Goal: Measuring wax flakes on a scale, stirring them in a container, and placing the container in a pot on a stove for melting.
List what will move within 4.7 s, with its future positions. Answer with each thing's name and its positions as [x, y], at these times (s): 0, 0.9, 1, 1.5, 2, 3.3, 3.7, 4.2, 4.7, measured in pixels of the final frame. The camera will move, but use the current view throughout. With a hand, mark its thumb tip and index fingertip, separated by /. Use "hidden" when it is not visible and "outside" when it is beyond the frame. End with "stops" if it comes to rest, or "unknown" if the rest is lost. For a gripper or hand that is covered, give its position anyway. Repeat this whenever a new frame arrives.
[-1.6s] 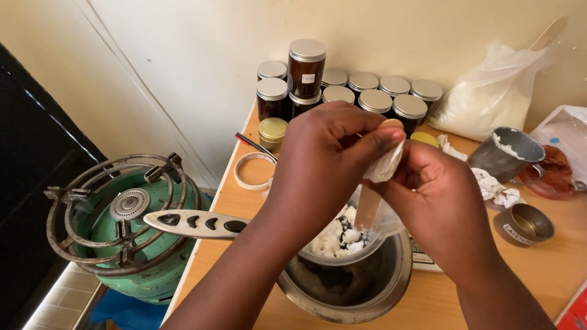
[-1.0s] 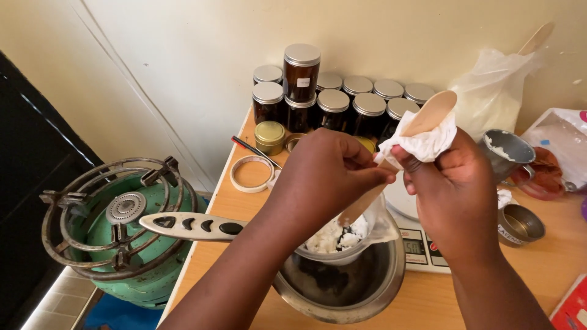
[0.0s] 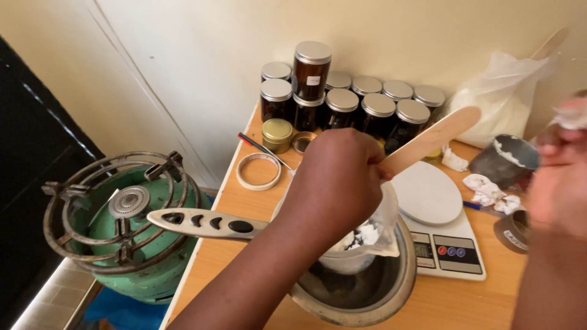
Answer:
wooden stirring stick: [394, 163] [391, 147] [389, 149] [389, 145] [376, 133] [381, 141] [384, 142] [402, 140] [422, 146]
small crumpled white tissue: [571, 117] [517, 115] [505, 125] [569, 105] hidden hidden hidden hidden hidden
large white tissue: hidden hidden hidden hidden hidden [453, 174] [453, 143] [441, 143] [487, 117]
left hand: [360, 171]/[383, 185] [376, 161]/[378, 167] [377, 160]/[374, 166] [377, 159]/[371, 166] [370, 147]/[363, 153] [371, 150]/[370, 147] [378, 152]/[372, 156] [388, 153]/[390, 164] [377, 162]/[375, 178]
right hand: [578, 118]/[574, 106] [497, 142]/[499, 107] [488, 155]/[498, 130] [585, 108]/[567, 90] [586, 153]/outside [494, 113]/[479, 111] [495, 111]/[487, 103] [454, 138]/[436, 127] [448, 150]/[453, 151]

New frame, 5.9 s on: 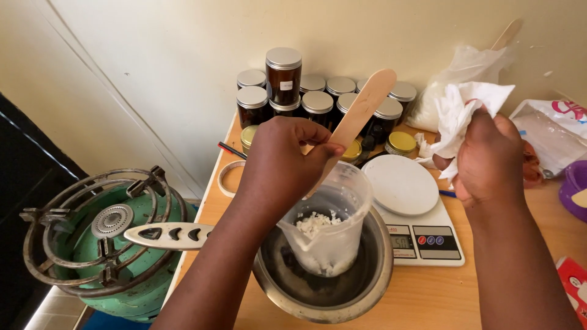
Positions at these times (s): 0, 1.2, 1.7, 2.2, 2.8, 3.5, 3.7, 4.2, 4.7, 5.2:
wooden stirring stick: [347, 132] [372, 135] [385, 137] [358, 140] [356, 140] [373, 166] [363, 172] [356, 183] [352, 195] [339, 219]
large white tissue: [460, 117] [364, 153] [372, 146] [433, 133] [481, 123] [444, 136] stops
clear plastic jug of wax flakes: [327, 220] [327, 220] [327, 220] [327, 220] [327, 220] [327, 220] [327, 220] [332, 227] [352, 227] [355, 217]
left hand: [339, 146]/[334, 154] [349, 157]/[361, 161] [342, 168]/[336, 183] [345, 151]/[350, 157] [350, 149]/[348, 157] [369, 180]/[352, 148] [296, 118]/[295, 125] [295, 160]/[281, 191] [305, 172]/[307, 168] [297, 177]/[279, 210]
right hand: [471, 105]/[463, 119] [372, 160]/[383, 130] [386, 164]/[384, 147] unknown

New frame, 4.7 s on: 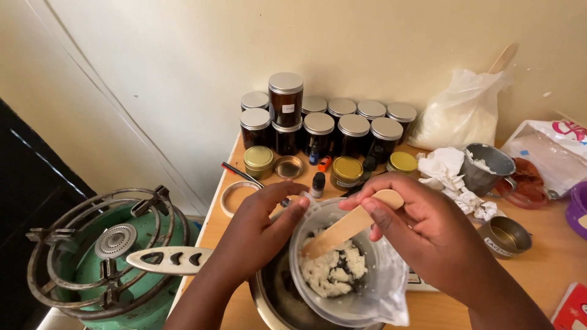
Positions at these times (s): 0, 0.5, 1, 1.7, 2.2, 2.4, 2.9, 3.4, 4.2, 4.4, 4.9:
wooden stirring stick: [351, 224] [338, 250] [337, 260] [343, 220] [337, 222] [319, 226] [340, 229] [328, 249] [318, 242] [315, 240] [324, 245]
clear plastic jug of wax flakes: [347, 266] [348, 259] [342, 255] [316, 247] [309, 253] [311, 254] [320, 255] [324, 258] [323, 256] [324, 256] [318, 257]
left hand: [305, 198]/[308, 193] [298, 203]/[279, 236] [309, 213]/[303, 238] [286, 200]/[268, 235] [287, 200]/[289, 222] [293, 204]/[285, 230] [295, 206]/[278, 237] [295, 207]/[274, 237] [295, 205]/[267, 234] [294, 205]/[265, 235] [295, 206]/[270, 236]
right hand: [369, 207]/[358, 206] [344, 238]/[327, 242] [342, 255]/[326, 262] [352, 216]/[336, 212] [347, 209]/[333, 211] [333, 214]/[317, 218] [340, 225]/[332, 221] [332, 230]/[322, 237] [346, 262]/[328, 270] [334, 258]/[320, 266] [348, 241]/[328, 231]

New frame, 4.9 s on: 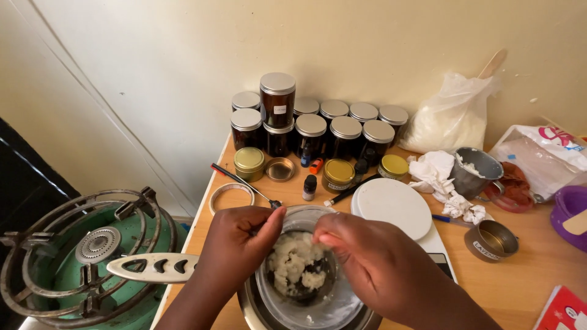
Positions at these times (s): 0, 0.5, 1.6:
right hand: [339, 248]/[319, 239] [327, 238]/[316, 241] [341, 222]/[326, 223]

